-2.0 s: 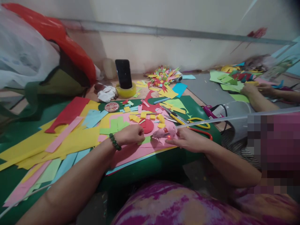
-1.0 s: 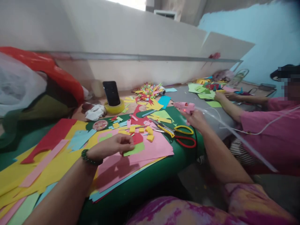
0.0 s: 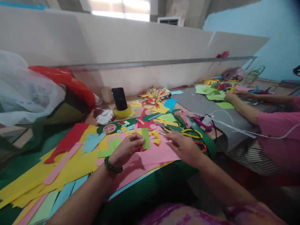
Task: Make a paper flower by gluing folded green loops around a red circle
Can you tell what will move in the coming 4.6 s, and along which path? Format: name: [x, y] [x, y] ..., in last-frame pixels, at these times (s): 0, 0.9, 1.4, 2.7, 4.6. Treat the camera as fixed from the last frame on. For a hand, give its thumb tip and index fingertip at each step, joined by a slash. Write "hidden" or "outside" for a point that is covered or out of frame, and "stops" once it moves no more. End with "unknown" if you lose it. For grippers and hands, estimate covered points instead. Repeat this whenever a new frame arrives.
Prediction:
green paper strip: [145, 138] [149, 140] [150, 140] [153, 138] [153, 137]
green paper strip: hidden hidden hidden [122, 146] [145, 156]
left hand: [148, 140]/[141, 141] [151, 143]/[149, 146] [150, 144]/[150, 146] [122, 149]/[117, 147] [142, 158]/[138, 160]
right hand: [168, 141]/[164, 138] [150, 140]/[156, 142] [151, 140]/[156, 142] [153, 135]/[152, 129] unknown

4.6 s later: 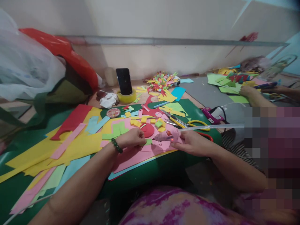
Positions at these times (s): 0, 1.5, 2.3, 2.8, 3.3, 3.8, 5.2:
pink hot glue gun: hidden [165, 134] [195, 115] [194, 105] [193, 104] hidden [195, 105]
green paper strip: [149, 142] [147, 143] [148, 142] [150, 127] [148, 122] [148, 122] [156, 128]
left hand: [146, 144]/[142, 145] [144, 144]/[142, 146] [146, 143]/[141, 143] [149, 128]/[143, 129] [148, 125]/[140, 123] [149, 124]/[141, 125] [155, 131]/[153, 136]

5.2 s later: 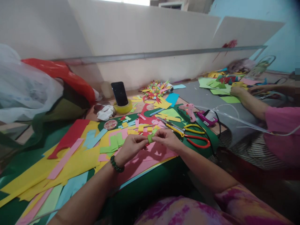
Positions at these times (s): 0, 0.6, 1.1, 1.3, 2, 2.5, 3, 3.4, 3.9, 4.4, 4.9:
pink hot glue gun: [188, 110] [188, 110] [188, 110] [188, 110] [188, 110] [188, 110] [188, 110] [188, 110] [188, 110] [191, 107] [163, 144]
green paper strip: [150, 138] [152, 142] [159, 133] [157, 131] stops
green paper strip: hidden hidden hidden hidden hidden hidden [121, 137] [122, 128] [145, 143] [146, 152] [145, 151]
left hand: [151, 140]/[151, 146] [152, 142]/[153, 147] [140, 133]/[141, 131] [127, 125]/[127, 123] [117, 129]/[115, 132] [124, 138]/[118, 139] [124, 138]/[120, 139] [123, 130]/[120, 131] [147, 145]/[140, 148] [146, 152]/[139, 154] [142, 154]/[139, 162]
right hand: [150, 138]/[156, 139] [151, 140]/[153, 133] [158, 129]/[160, 124] [161, 124]/[164, 119] [161, 126]/[161, 125] [160, 128]/[159, 127] [159, 129]/[158, 128] [158, 130]/[157, 128] [190, 117]/[191, 120] [189, 112]/[191, 115] [164, 154]/[177, 156]

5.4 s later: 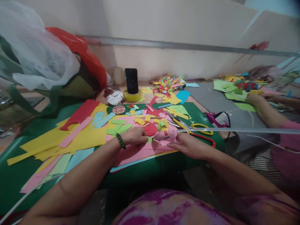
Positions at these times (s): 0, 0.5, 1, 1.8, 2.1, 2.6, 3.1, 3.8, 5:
pink hot glue gun: [167, 134] [169, 137] [169, 132] [197, 111] [205, 105] [204, 108] stops
green paper strip: [149, 139] [150, 139] [149, 140] [150, 135] [147, 124] [145, 122] [148, 124] [156, 130] [159, 134]
left hand: [146, 141]/[143, 147] [147, 141]/[142, 148] [146, 141]/[142, 148] [152, 137]/[143, 141] [150, 124]/[142, 128] [149, 121]/[142, 124] [151, 123]/[146, 128] [159, 129]/[154, 134] [159, 135]/[155, 142]

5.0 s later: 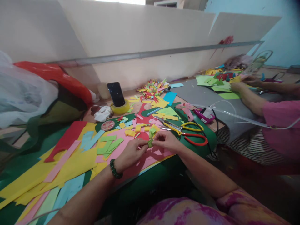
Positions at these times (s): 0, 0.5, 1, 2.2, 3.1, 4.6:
green paper strip: [150, 143] [150, 146] [150, 145] [155, 140] stops
green paper strip: hidden hidden hidden [110, 137] [113, 137] [146, 144]
left hand: [149, 145]/[147, 153] [149, 146]/[149, 155] [151, 147]/[150, 149] [113, 139]/[111, 137] [115, 127]/[109, 130] [149, 142]/[141, 148]
right hand: [150, 144]/[155, 143] [150, 143]/[152, 144] [150, 145]/[153, 145] [159, 132]/[157, 129] [161, 131]/[161, 128] [162, 138]/[160, 138]

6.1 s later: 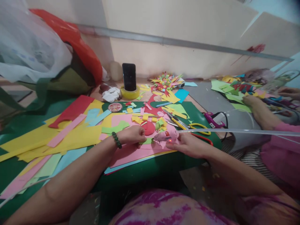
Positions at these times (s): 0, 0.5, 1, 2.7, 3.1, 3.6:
pink hot glue gun: [167, 135] [168, 134] [169, 136] hidden [203, 107] [203, 107]
green paper strip: [147, 141] [148, 141] [149, 140] [146, 119] [152, 123] [154, 122]
left hand: [145, 141]/[141, 142] [145, 141]/[141, 141] [144, 141]/[142, 141] [150, 119]/[143, 117] [157, 125]/[146, 123] [155, 124]/[149, 124]

